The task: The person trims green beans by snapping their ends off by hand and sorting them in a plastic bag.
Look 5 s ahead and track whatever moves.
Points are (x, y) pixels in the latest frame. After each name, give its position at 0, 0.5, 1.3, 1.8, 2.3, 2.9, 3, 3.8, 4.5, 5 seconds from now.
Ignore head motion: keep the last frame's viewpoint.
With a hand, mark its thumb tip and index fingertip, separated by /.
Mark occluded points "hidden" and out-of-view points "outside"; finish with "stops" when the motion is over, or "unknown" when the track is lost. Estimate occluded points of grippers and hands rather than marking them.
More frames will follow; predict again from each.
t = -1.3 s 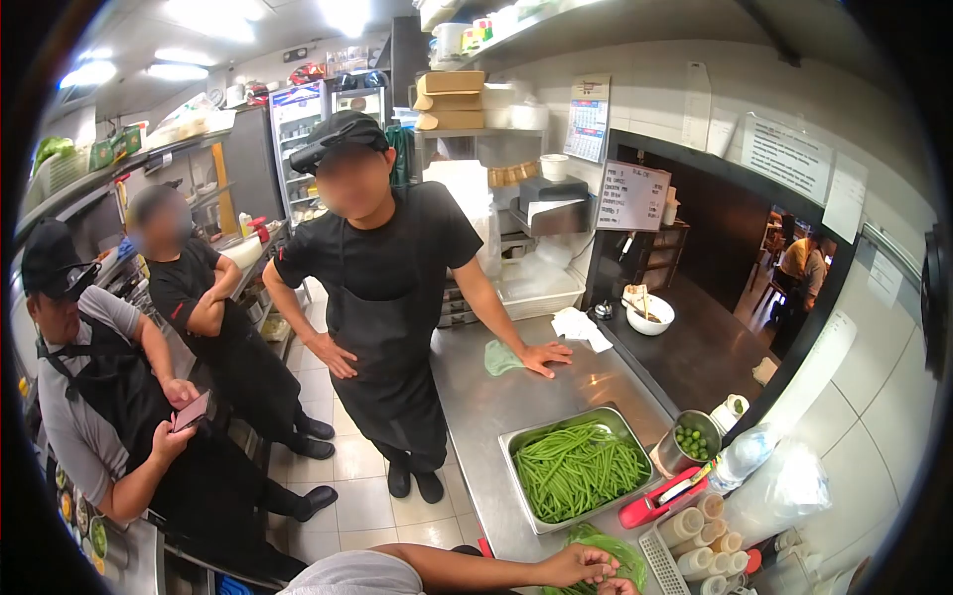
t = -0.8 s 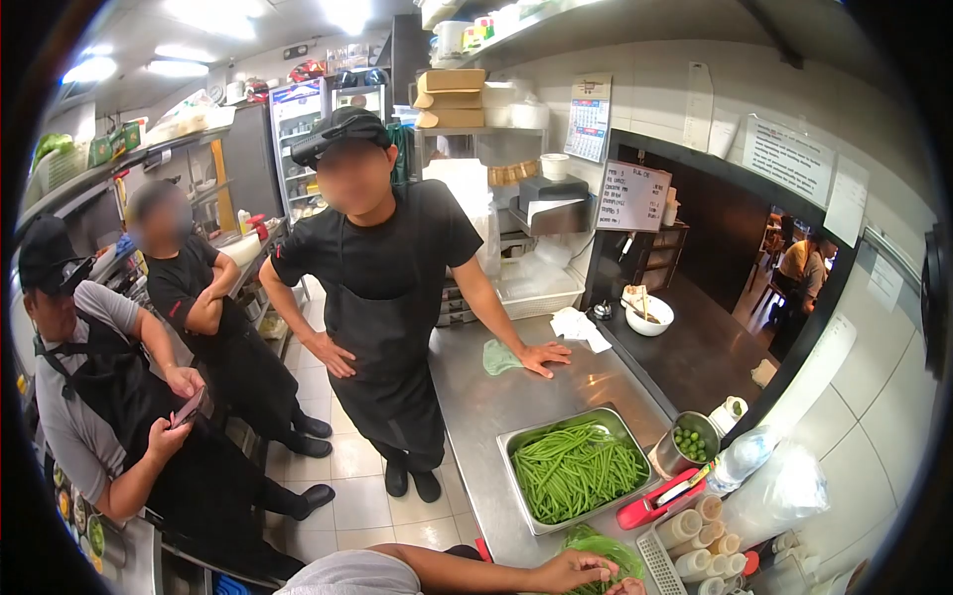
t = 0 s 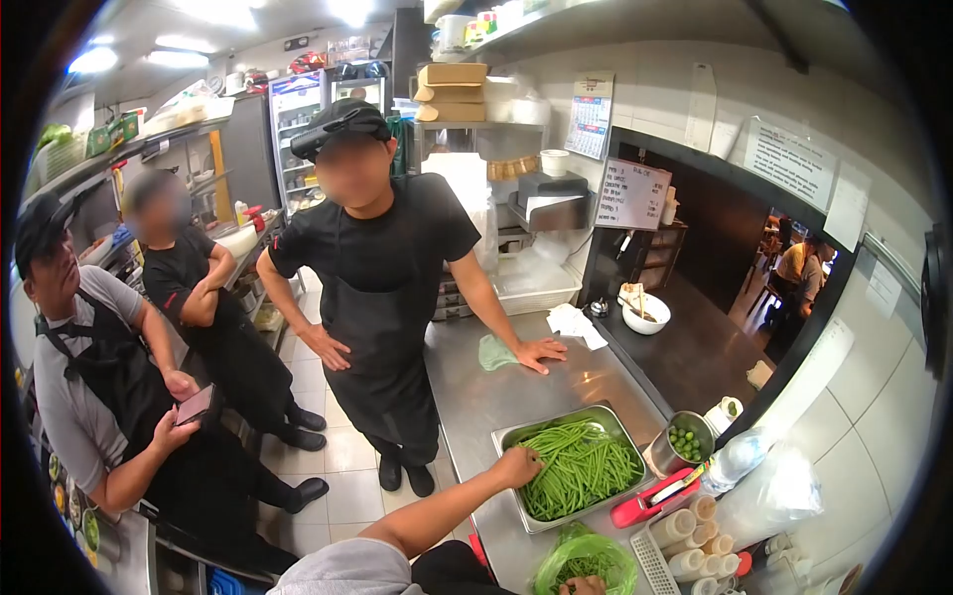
green bean: hidden (592, 573) (587, 563) (592, 569) (612, 562) (603, 577) (601, 577) (583, 439) hidden hidden
left hand: (541, 463)/(538, 457) (596, 578)/(605, 568) (598, 548)/(607, 548) (596, 558)/(605, 556) (595, 565)/(600, 561) (592, 579)/(596, 573) (590, 579)/(594, 573) (579, 447)/(579, 446) (573, 573)/(582, 564) (586, 571)/(595, 566)
right hand: (564, 588)/(572, 583) (595, 582)/(600, 581) (584, 582)/(584, 581) (598, 586)/(591, 581) (626, 582)/(626, 576) (609, 593)/(615, 586) (604, 594)/(610, 588) (589, 589)/(597, 579) (581, 584)/(586, 577) (599, 584)/(609, 572)

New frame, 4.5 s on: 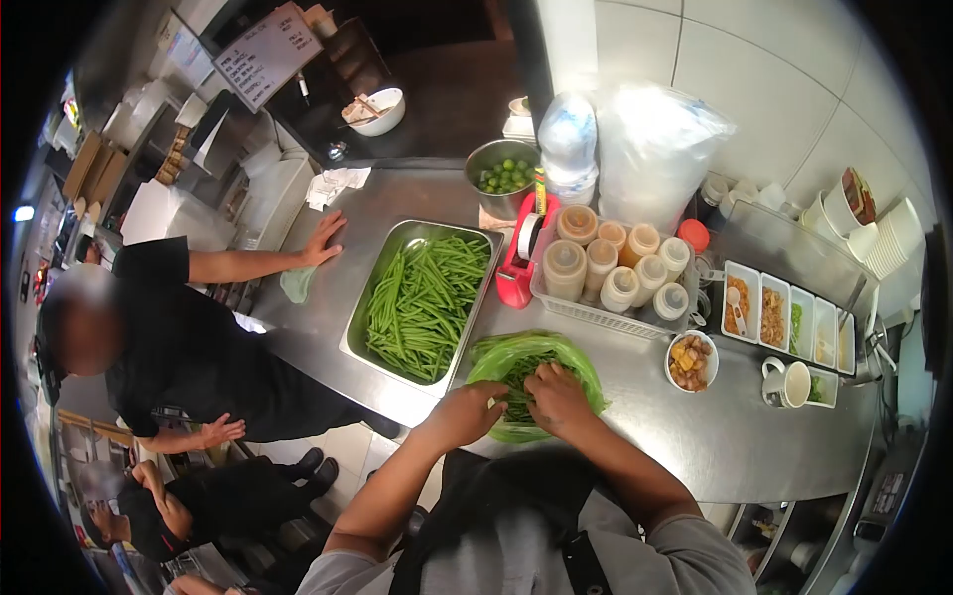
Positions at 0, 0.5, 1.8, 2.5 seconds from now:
green bean: hidden (532, 384) (539, 376) (506, 364)
left hand: (505, 410)/(508, 391) (516, 395)/(520, 382) (524, 389)/(529, 375) (495, 357)/(501, 351)
right hand: (537, 401)/(533, 391) (544, 395)/(541, 376) (555, 381)/(557, 377) (538, 379)/(536, 375)

